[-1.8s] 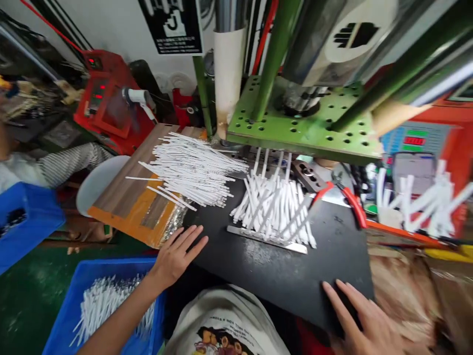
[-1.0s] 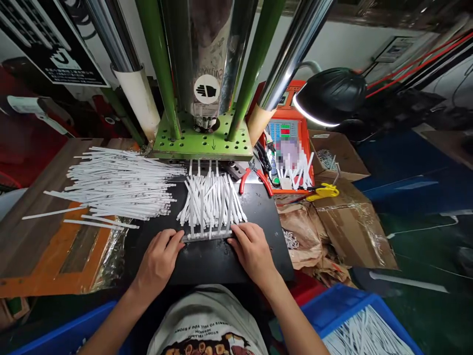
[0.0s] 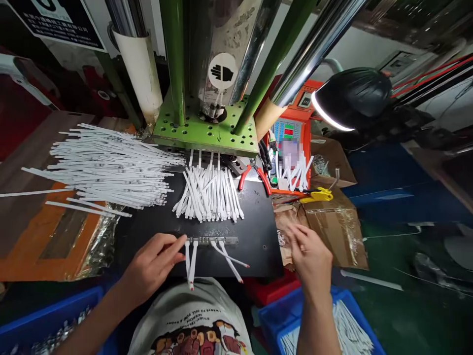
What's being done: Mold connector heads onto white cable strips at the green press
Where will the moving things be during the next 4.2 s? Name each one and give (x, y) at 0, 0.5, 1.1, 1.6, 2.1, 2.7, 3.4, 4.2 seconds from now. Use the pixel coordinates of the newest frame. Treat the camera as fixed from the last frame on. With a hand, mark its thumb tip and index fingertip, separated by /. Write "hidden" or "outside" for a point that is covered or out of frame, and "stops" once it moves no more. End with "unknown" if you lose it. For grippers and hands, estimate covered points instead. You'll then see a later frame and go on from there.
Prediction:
slotted metal jig bar: (208, 241) (176, 263) (176, 263) (176, 263) (201, 249) (193, 252) (194, 249) (201, 249)
flat white cable strip: hidden hidden hidden hidden (231, 249) (225, 273) (224, 271) (234, 287)
left hand: (179, 250)/(189, 236) (197, 213)/(189, 229) (121, 216)/(126, 219) (118, 202)/(133, 194) (193, 254)/(198, 253) (194, 257)/(197, 255) (118, 216)/(124, 216) (183, 253)/(188, 251)
right hand: (289, 236)/(284, 227) (234, 219)/(237, 226) (190, 189)/(189, 189) (190, 199)/(187, 202) (211, 253)/(206, 252) (212, 248)/(202, 255) (194, 216)/(190, 222) (221, 253)/(215, 256)

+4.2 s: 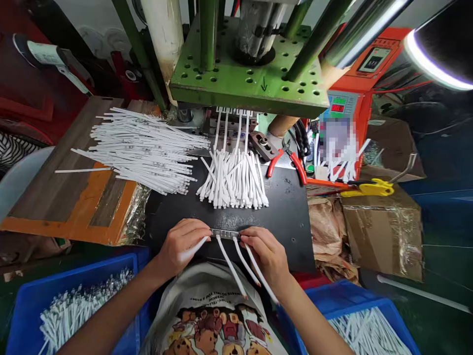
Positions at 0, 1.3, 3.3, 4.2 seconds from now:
slotted metal jig bar: (233, 110) (238, 137) (227, 216) (227, 216)
white plastic runner: (233, 110) (241, 134) (228, 214) (228, 214)
flat white cable strip: (262, 275) (256, 259) hidden hidden
flat white cable strip: (231, 267) (226, 259) hidden hidden
flat white cable strip: (193, 249) (210, 246) hidden hidden
left hand: (207, 235)/(213, 234) (202, 142)/(212, 139) (218, 120)/(225, 116) (153, 235)/(176, 223)
right hand: (246, 240)/(240, 242) (271, 147)/(263, 144) (249, 112)/(236, 105) (292, 254)/(276, 233)

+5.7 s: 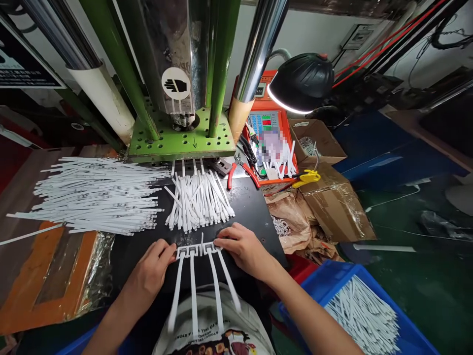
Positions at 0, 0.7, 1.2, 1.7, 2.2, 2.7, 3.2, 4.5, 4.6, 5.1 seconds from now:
slotted metal jig bar: (197, 248) (198, 248) (178, 265) stops
white plastic runner: (200, 246) (287, 223) hidden hidden hidden hidden hidden hidden hidden hidden
left hand: (170, 254)/(178, 251) (172, 260)/(179, 243) (190, 233)/(186, 248) (140, 227)/(147, 233) (107, 212)/(117, 210) (108, 235)/(110, 227) (122, 247)/(127, 242) (144, 234)/(150, 232) (132, 226)/(138, 227) (92, 213)/(100, 206)
right hand: (224, 242)/(211, 244) (294, 223)/(289, 215) (225, 222)/(230, 231) (205, 195)/(207, 193) (152, 190)/(152, 190) (148, 219)/(147, 218) (153, 217)/(151, 217) (185, 222)/(179, 229) (169, 212)/(168, 216) (194, 216)/(195, 221)

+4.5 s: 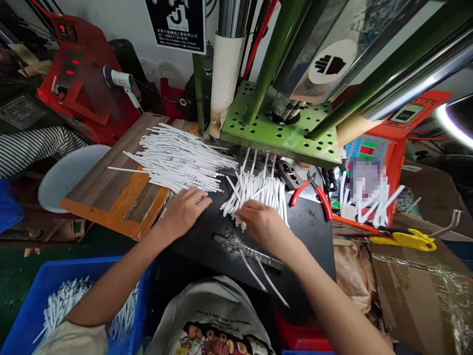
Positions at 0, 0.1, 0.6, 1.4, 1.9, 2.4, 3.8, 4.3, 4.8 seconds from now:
slotted metal jig bar: hidden hidden hidden hidden hidden (270, 154) (253, 233) stops
slotted metal jig bar: (248, 251) (248, 251) (248, 251) (247, 250) (241, 253) (241, 253) hidden (259, 149) (261, 144)
white plastic runner: hidden hidden (269, 140) (269, 140) (271, 146) (274, 153) (254, 232) stops
flat white cable strip: (271, 283) (271, 283) (271, 283) (286, 297) (282, 286) (282, 286) hidden hidden hidden
flat white cable strip: (253, 272) (253, 272) (253, 272) (266, 283) (259, 278) (259, 278) hidden hidden hidden
left hand: (207, 208)/(211, 208) (198, 196)/(201, 200) (194, 174)/(200, 171) (234, 250)/(240, 252) unknown
right hand: (245, 216)/(235, 219) (230, 199)/(227, 203) (258, 215)/(254, 219) (274, 268)/(265, 267) unknown

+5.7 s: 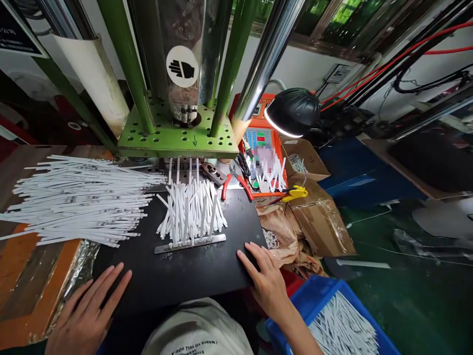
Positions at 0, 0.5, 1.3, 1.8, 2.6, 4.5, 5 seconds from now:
slotted metal jig bar: (191, 244) (191, 244) (193, 260) (195, 260) (188, 261) stops
bunch of white cables with molded heads: (192, 209) (192, 209) (192, 209) (192, 209) (192, 209) outside outside
white plastic runner: (192, 241) (192, 241) (191, 243) (274, 222) hidden hidden hidden
left hand: (106, 307)/(128, 276) (143, 297)/(145, 264) (157, 269)/(164, 273) (175, 253)/(187, 243) (169, 225)/(188, 221) outside unknown
right hand: (260, 275)/(237, 252) (240, 280)/(233, 252) (218, 214)/(209, 214) (294, 222)/(289, 216) (253, 253)/(244, 242) (27, 316)/(14, 308) (158, 208)/(159, 204)

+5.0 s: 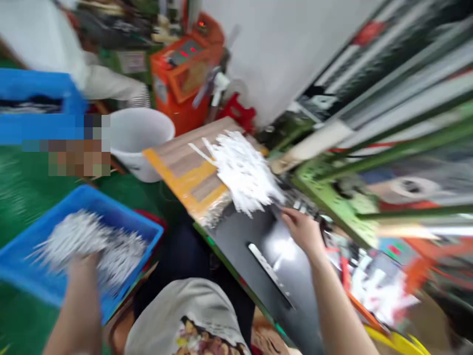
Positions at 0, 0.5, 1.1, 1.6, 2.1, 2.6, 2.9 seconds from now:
bunch of white cables with molded heads: (144, 235) (121, 240) hidden hidden hidden hidden hidden
flat white cable strip: hidden hidden (281, 226) (325, 284) (322, 334) (316, 328) (316, 328)
right hand: (287, 219)/(281, 214) (273, 204)/(269, 208) (280, 233)/(273, 230) (316, 305)/(307, 299) (296, 296)/(287, 291) (299, 255)/(289, 252) (281, 231)/(276, 233)

